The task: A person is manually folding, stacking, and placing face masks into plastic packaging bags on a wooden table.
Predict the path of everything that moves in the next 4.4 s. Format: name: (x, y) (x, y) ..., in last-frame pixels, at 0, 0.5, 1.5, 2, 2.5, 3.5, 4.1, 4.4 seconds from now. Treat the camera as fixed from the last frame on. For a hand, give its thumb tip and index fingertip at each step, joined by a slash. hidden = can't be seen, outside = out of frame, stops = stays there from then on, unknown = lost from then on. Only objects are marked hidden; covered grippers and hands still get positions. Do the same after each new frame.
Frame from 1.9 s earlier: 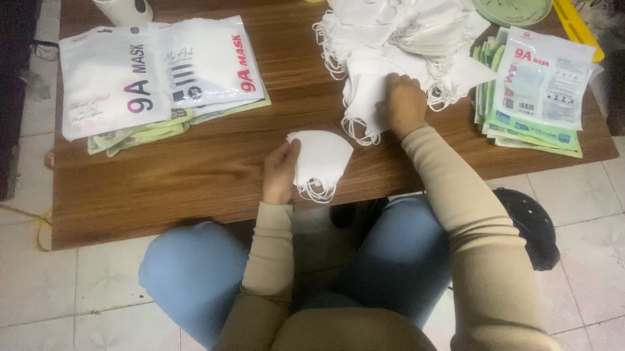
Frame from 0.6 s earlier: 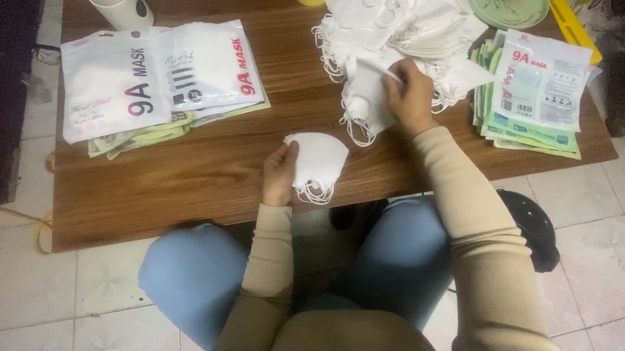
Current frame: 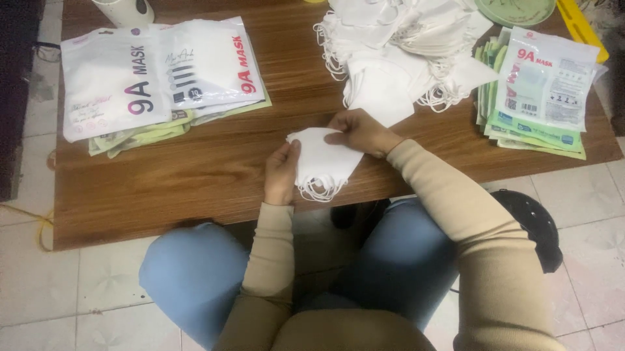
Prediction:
white folded mask: (381, 90) (381, 90) (350, 119) (330, 155) (327, 153) (325, 153) hidden hidden
white folded mask: hidden hidden hidden (380, 88) (380, 88) (370, 94) (340, 145) (336, 149)
right hand: (324, 143)/(326, 137) (356, 101)/(357, 95) (361, 104)/(362, 92) (329, 139)/(330, 132) (335, 116)/(339, 113) (383, 89)/(388, 83) (344, 120)/(341, 113) (333, 131)/(333, 123)

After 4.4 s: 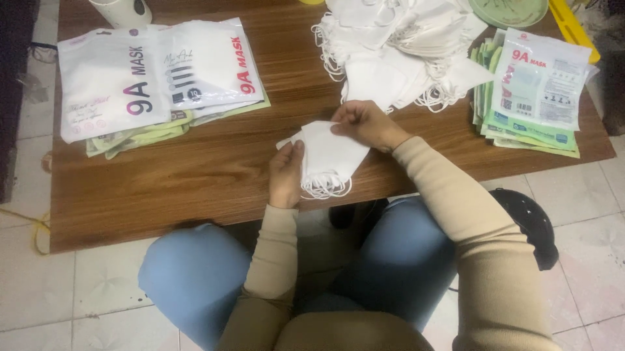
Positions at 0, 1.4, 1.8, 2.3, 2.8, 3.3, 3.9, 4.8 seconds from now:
white folded mask: hidden hidden (370, 81) (370, 81) (370, 82) (352, 92) (324, 148) (323, 152)
right hand: (330, 132)/(330, 124) (328, 135)/(329, 130) (324, 135)/(324, 131) (384, 97)/(396, 71) (394, 81)/(395, 63) (379, 85)/(383, 81) (342, 132)/(346, 131) (389, 93)/(397, 81)

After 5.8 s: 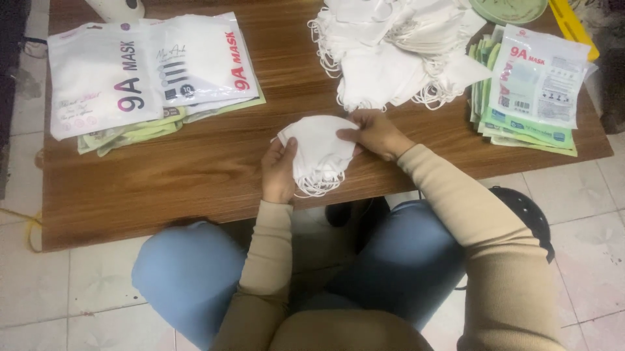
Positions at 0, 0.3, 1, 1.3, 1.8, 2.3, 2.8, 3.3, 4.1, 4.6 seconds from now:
white folded mask: hidden (367, 79) (367, 79) (367, 77) (357, 80) (322, 151) (322, 152) (321, 151) hidden hidden
white folded mask: hidden hidden hidden hidden hidden (370, 79) (370, 79) (362, 80) (325, 144) (324, 147)
left hand: (293, 137)/(292, 132) (298, 137)/(295, 133) (292, 142)/(289, 126) (302, 148)/(301, 134) (306, 150)/(304, 139) (297, 134)/(304, 138) (300, 139)/(300, 142) (292, 141)/(299, 139) (294, 133)/(303, 137) (297, 136)/(304, 139)
right hand: (336, 133)/(340, 129) (333, 134)/(338, 130) (379, 91)/(393, 74) (383, 89)/(393, 73) (365, 90)/(373, 81) (333, 151)/(338, 142) (381, 88)/(390, 74) (379, 77)/(383, 72) (333, 136)/(339, 131) (339, 111)/(345, 108)

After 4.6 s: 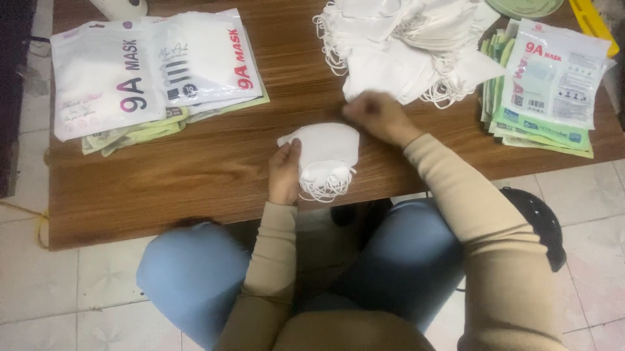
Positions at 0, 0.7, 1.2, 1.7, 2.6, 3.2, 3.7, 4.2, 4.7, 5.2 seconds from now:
stack of white folded masks: (326, 156) (319, 149) (314, 157) (322, 154) (272, 141) (306, 145) (309, 146) (316, 153) stops
white folded mask: (327, 149) (318, 140) hidden hidden hidden hidden hidden hidden hidden hidden
white folded mask: (374, 74) (367, 78) (337, 120) (323, 144) (269, 139) (305, 143) (308, 144) hidden hidden hidden
bundle of white folded masks: hidden hidden hidden hidden (317, 177) (371, 90) stops
white folded mask: hidden hidden hidden hidden hidden hidden (381, 73) (325, 150) (322, 150) (320, 150)
left hand: (300, 137)/(307, 140) (288, 140)/(297, 135) (282, 134)/(287, 128) (295, 138)/(300, 136) (249, 135)/(256, 123) (274, 137)/(281, 126) (284, 139)/(291, 133) (292, 137)/(296, 132) stops
right hand: (343, 111)/(349, 108) (392, 79)/(390, 68) (354, 104)/(354, 98) (333, 130)/(333, 125) (311, 160)/(313, 139) (389, 86)/(401, 68) (397, 60)/(395, 63) (327, 135)/(329, 130) (335, 118)/(335, 111) (394, 95)/(410, 70)

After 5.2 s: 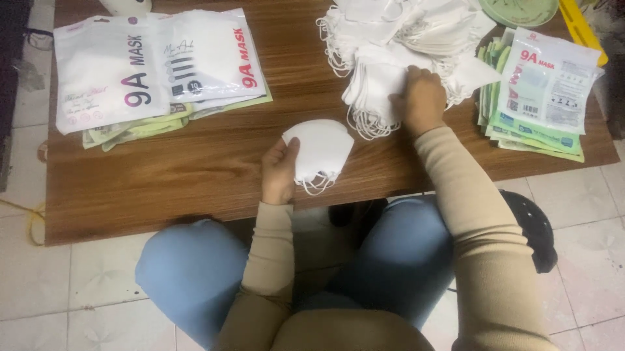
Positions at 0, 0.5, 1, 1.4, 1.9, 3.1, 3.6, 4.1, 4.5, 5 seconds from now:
white folded mask: (383, 88) (379, 77) (326, 145) (324, 149) (322, 148) (314, 146) hidden hidden hidden hidden
white folded mask: hidden hidden (385, 85) (385, 85) (385, 85) (363, 92) (328, 150) (323, 149) (322, 148) (316, 146)
white folded mask: hidden hidden hidden hidden hidden hidden (384, 84) (384, 84) (384, 84) (372, 89)
right hand: (394, 98)/(410, 73) (400, 69)/(405, 66) (332, 128)/(334, 125) (323, 137)/(327, 131) (392, 97)/(404, 78) (382, 81)/(388, 76) (329, 137)/(332, 128) (345, 107)/(345, 103) (388, 100)/(400, 78) (387, 76)/(392, 74)

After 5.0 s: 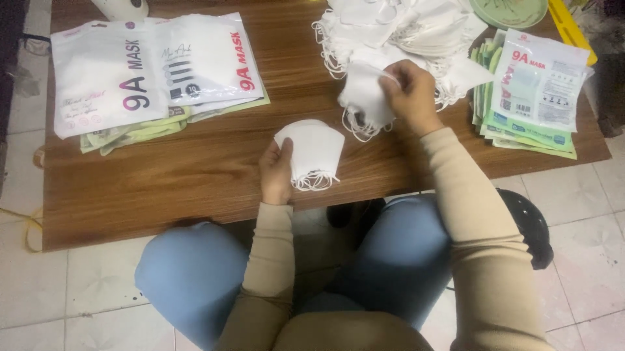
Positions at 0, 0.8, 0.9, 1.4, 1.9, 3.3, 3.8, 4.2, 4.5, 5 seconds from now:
white folded mask: (367, 92) (326, 153) (326, 153) (321, 152) (321, 153) hidden hidden hidden hidden hidden
white folded mask: hidden (379, 88) (379, 88) (379, 88) (374, 87) (331, 151) (326, 149) (325, 149) (324, 150) hidden
white folded mask: hidden hidden hidden hidden hidden (379, 87) (379, 87) (374, 86) (371, 87) (354, 113)
left hand: (287, 139)/(291, 134) (301, 139)/(300, 137) (304, 141)/(302, 138) (297, 140)/(295, 136) (297, 139)/(295, 136) (304, 141)/(301, 136) (298, 138)/(295, 134) stops
right hand: (382, 79)/(386, 77) (326, 138)/(328, 131) (324, 139)/(327, 132) (385, 102)/(395, 81) (387, 100)/(394, 77) (330, 128)/(328, 122) (381, 103)/(395, 77) (384, 101)/(394, 78) (393, 90)/(394, 85) (368, 96)/(368, 87)

